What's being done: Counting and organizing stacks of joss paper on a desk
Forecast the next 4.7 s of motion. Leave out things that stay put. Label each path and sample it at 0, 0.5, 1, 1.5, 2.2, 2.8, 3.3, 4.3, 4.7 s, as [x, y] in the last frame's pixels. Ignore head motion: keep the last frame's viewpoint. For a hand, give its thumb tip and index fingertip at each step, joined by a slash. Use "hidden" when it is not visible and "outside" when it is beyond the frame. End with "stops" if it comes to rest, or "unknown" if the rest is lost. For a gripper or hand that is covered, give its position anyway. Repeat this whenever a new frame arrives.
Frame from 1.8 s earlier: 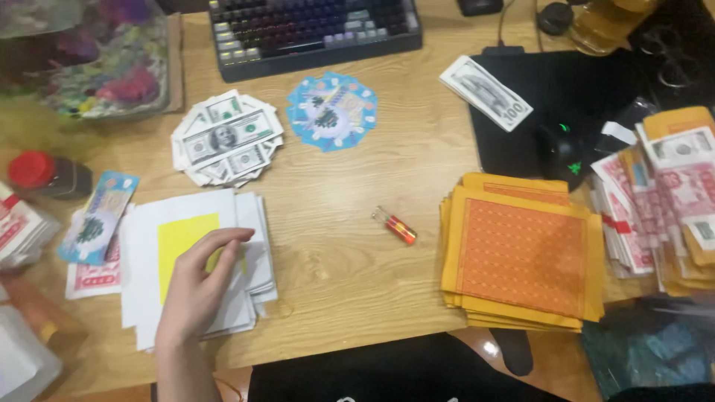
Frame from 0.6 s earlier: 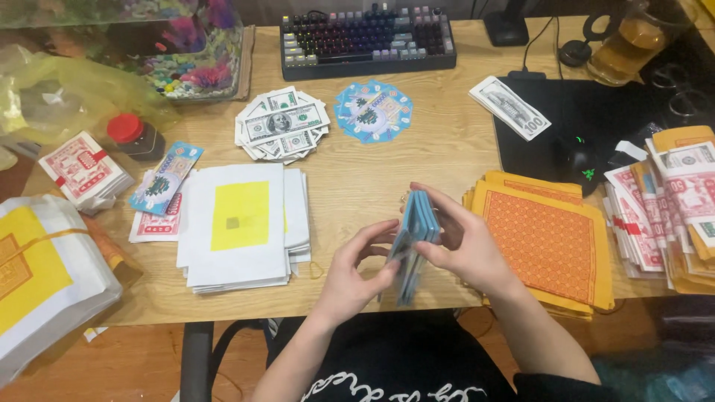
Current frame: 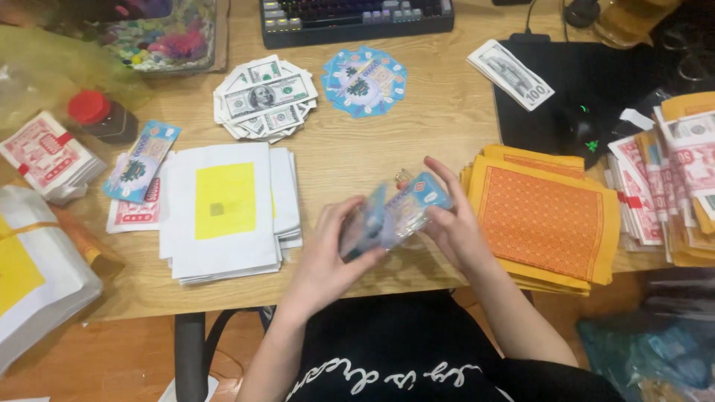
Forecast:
red lighter: [403, 179] [403, 179] [403, 179] [478, 186] [533, 215] stops
wrapped pack of blue joss notes: [363, 223] [383, 218] [360, 207] [340, 202] [362, 250] [401, 260] [393, 268] [392, 255] [378, 227]
wrapped pack of blue joss notes: [398, 216] [395, 211] [356, 242] stops
thick stack of blue joss note packs: [422, 201] outside stops
left hand: [381, 252]/[361, 198] [388, 250]/[370, 197] [375, 229]/[348, 184] [348, 221]/[335, 183] [359, 227]/[353, 222] [364, 254]/[363, 238] [358, 236]/[355, 235] [369, 232]/[368, 208] [332, 222]/[327, 205]
right hand: [428, 209]/[429, 161] [568, 207]/[567, 187] [507, 201]/[506, 192] [473, 201]/[474, 183] [380, 263]/[380, 217] [399, 266]/[386, 242] [390, 277]/[382, 254] [385, 258]/[379, 225] [381, 236]/[386, 213]

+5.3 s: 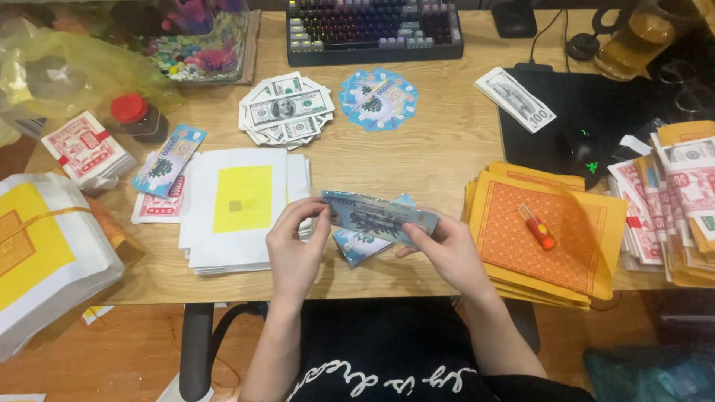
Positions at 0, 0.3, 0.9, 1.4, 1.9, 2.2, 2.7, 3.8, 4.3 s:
wrapped pack of blue joss notes: [379, 218] [382, 219] [390, 218] [371, 217] [350, 221] [365, 230] [378, 226] [395, 231] [395, 231]
left hand: [328, 212]/[327, 206] [330, 213]/[334, 205] [325, 216]/[308, 196] [317, 216]/[299, 189] [320, 218]/[313, 210] [341, 228]/[339, 212] [326, 218]/[338, 222] [158, 200]/[167, 202] [150, 205]/[152, 204]
right hand: [406, 228]/[402, 210] [412, 228]/[405, 211] [418, 224]/[419, 217] [417, 225]/[422, 200] [409, 226]/[408, 212] [400, 236]/[401, 220] [402, 230]/[403, 219] [426, 209]/[424, 199] [428, 203]/[421, 198]

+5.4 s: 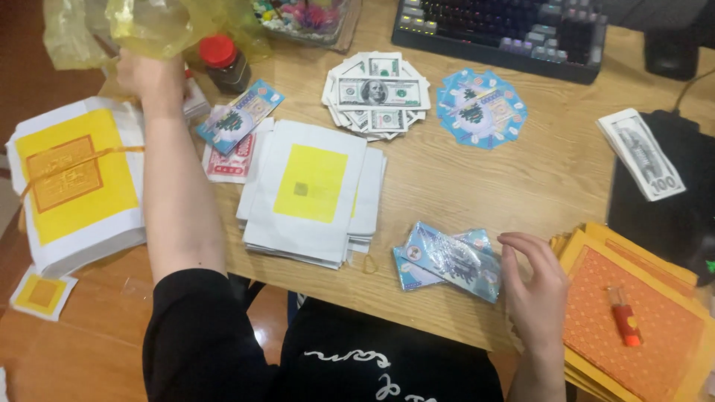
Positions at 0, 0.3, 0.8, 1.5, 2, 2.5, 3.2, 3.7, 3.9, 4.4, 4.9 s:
banded bundle of red joss notes: hidden [138, 67] [381, 214] [478, 265] [479, 246] [480, 229] [489, 255] [474, 244] [467, 242] [451, 227] [319, 193]
banded bundle of red joss notes: hidden [142, 71] [384, 217] [483, 265] [494, 244] [489, 231] [522, 261] [517, 261] [510, 257] [509, 258] [555, 246]
left hand: [172, 42]/[155, 44] [85, 28]/[74, 25] [340, 225]/[344, 209] [477, 268]/[476, 248] [465, 262]/[474, 250] [494, 273]/[511, 263] [494, 271]/[507, 243] [463, 247]/[467, 264] [464, 238]/[466, 265] [444, 230]/[454, 242] [291, 192]/[284, 174]
right hand: [504, 253]/[501, 241] [511, 254]/[507, 244] [445, 280]/[458, 236] [464, 292]/[488, 222] [458, 283]/[493, 225] [494, 264]/[505, 230] [505, 253]/[513, 234] [495, 250]/[508, 228] [493, 249]/[506, 226] [495, 251]/[507, 230] [553, 269]/[566, 248]

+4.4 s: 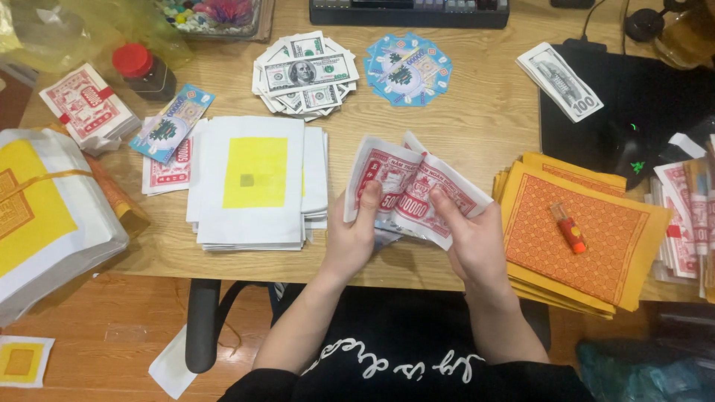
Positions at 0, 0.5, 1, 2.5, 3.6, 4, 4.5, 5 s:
wrapped pack of blue joss notes: [403, 210] [403, 210] [403, 210] [403, 210] [403, 210] [371, 189] [398, 196] [394, 172]
banded bundle of red joss notes: [382, 182] [252, 178] [274, 189] [299, 209] [382, 287] [378, 283] [357, 269] [399, 196]
banded bundle of red joss notes: [440, 198] [476, 177] [397, 209] [401, 210] [403, 212] [416, 194] [368, 216] [370, 232]
left hand: [374, 185]/[389, 196] [220, 181]/[213, 167] [239, 184]/[235, 170] [270, 199]/[267, 171] [403, 275]/[404, 257] [397, 270]/[399, 253] [360, 244]/[369, 230] [372, 195]/[356, 159]
right hand: [425, 194]/[434, 173] [482, 199]/[489, 178] [402, 253]/[383, 218] [412, 216]/[429, 187] [408, 223]/[424, 209] [423, 208]/[432, 193] [403, 258]/[397, 224] [405, 229]/[399, 208]

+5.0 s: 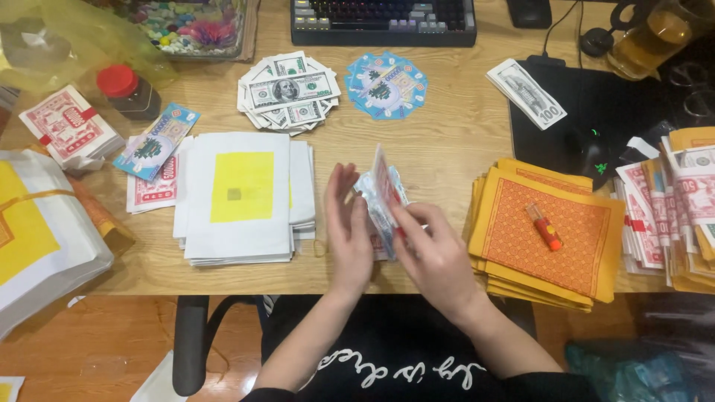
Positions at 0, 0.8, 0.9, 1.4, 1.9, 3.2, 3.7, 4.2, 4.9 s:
red lighter: [544, 227] [545, 217] [547, 223] [469, 203] [379, 251] [371, 238] [370, 237] [376, 229] [367, 227]
banded bundle of red joss notes: [385, 201] [373, 228] [375, 230] [397, 226] [388, 231] [371, 235] [376, 224] [373, 221] [386, 217]
left hand: [359, 201]/[342, 168] [336, 202]/[391, 178] [340, 200]/[394, 179] [360, 210]/[416, 176] [354, 195]/[411, 183] [334, 196]/[387, 183] [337, 204]/[394, 195] [335, 195]/[392, 188] [348, 208]/[392, 189]
right hand: [392, 232]/[385, 213] [544, 221]/[549, 212] [535, 230]/[538, 216] [468, 204]/[466, 196] [391, 242]/[378, 240] [375, 243]/[366, 231] [383, 243]/[371, 237] [380, 234]/[382, 215] [373, 238]/[375, 223]

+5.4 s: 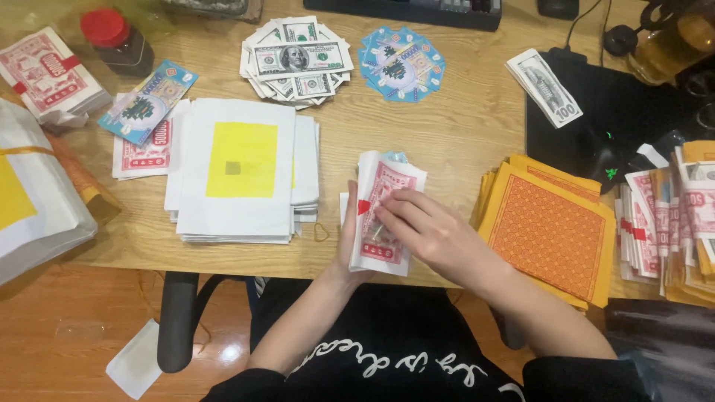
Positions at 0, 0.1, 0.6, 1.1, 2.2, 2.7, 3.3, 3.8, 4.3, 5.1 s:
red lighter: [381, 226] [373, 222] [384, 210] [375, 231] [383, 219] [376, 210] [376, 216] [379, 207] [413, 213] [546, 224]
banded bundle of red joss notes: [385, 212] [376, 211] [380, 207] [376, 208] [379, 204] [380, 204] [374, 208] [375, 205] [405, 212] [381, 174]
left hand: [347, 183]/[406, 179] [337, 182]/[398, 179] [334, 166]/[409, 168] [334, 182]/[399, 178] [344, 180]/[403, 176] [338, 167]/[407, 171] [328, 176]/[402, 175] [342, 176]/[390, 170] [392, 212]/[396, 189] [355, 181]/[351, 166]
right hand: [390, 220]/[380, 214] [389, 217]/[376, 211] [384, 220]/[389, 200] [392, 234]/[381, 225] [394, 223]/[385, 217] [381, 225]/[385, 208] [383, 222]/[385, 212] [377, 215]/[379, 196] [432, 217]/[427, 203] [555, 225]/[561, 212]

